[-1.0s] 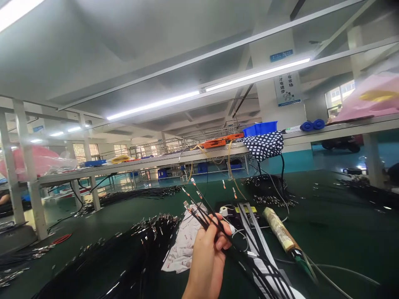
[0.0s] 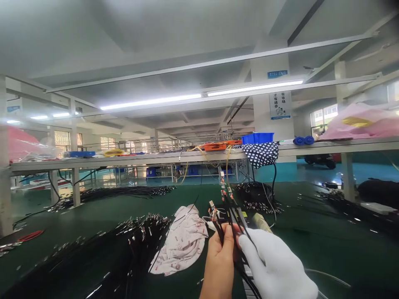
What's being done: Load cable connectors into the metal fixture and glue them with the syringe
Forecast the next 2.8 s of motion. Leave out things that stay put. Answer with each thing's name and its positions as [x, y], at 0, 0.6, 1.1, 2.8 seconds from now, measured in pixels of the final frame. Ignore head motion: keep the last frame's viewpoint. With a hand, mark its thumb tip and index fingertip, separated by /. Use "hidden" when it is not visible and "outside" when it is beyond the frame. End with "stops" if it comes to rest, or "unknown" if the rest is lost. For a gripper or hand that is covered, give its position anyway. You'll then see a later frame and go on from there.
bundle of black cables with metal connectors: [237, 253] [239, 236] [248, 245] [243, 252]
left hand: [231, 226]/[235, 231] [235, 227]/[237, 225] [246, 233]/[252, 231] [240, 231]/[247, 219]
right hand: [244, 236]/[241, 230] [242, 228]/[240, 224] [249, 218]/[247, 220] unknown

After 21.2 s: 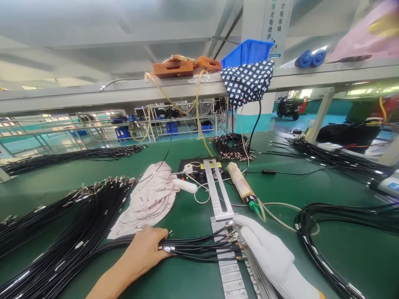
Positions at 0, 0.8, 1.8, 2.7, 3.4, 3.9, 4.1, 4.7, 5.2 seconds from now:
left hand: [170, 249]/[162, 250] [204, 241]/[199, 247] [205, 227]/[204, 237] [210, 226]/[208, 231] [210, 227]/[212, 229] [210, 227]/[212, 230] [213, 226]/[214, 231] [216, 228]/[215, 238] [216, 231]/[215, 240]
right hand: [242, 228]/[233, 220] [237, 220]/[226, 216] [242, 220]/[231, 216] [247, 221]/[237, 218] [247, 221]/[239, 217] [248, 221]/[238, 217] [247, 221]/[238, 218] [246, 224]/[238, 218] [236, 247]/[227, 234]

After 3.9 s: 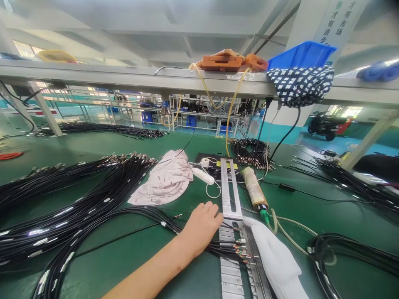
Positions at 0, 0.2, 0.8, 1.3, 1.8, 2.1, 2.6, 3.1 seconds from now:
left hand: [214, 220]/[215, 223] [217, 220]/[217, 224] [220, 222]/[216, 231] [218, 225]/[216, 233] [217, 225]/[218, 231] [216, 224]/[219, 226] [216, 235]/[219, 235] [220, 234]/[222, 236]
right hand: [254, 225]/[243, 220] [253, 225]/[243, 220] [252, 228]/[243, 220] [238, 245]/[230, 231] [228, 252]/[226, 234] [225, 248]/[225, 233] [221, 251]/[223, 232] [218, 251]/[223, 228]

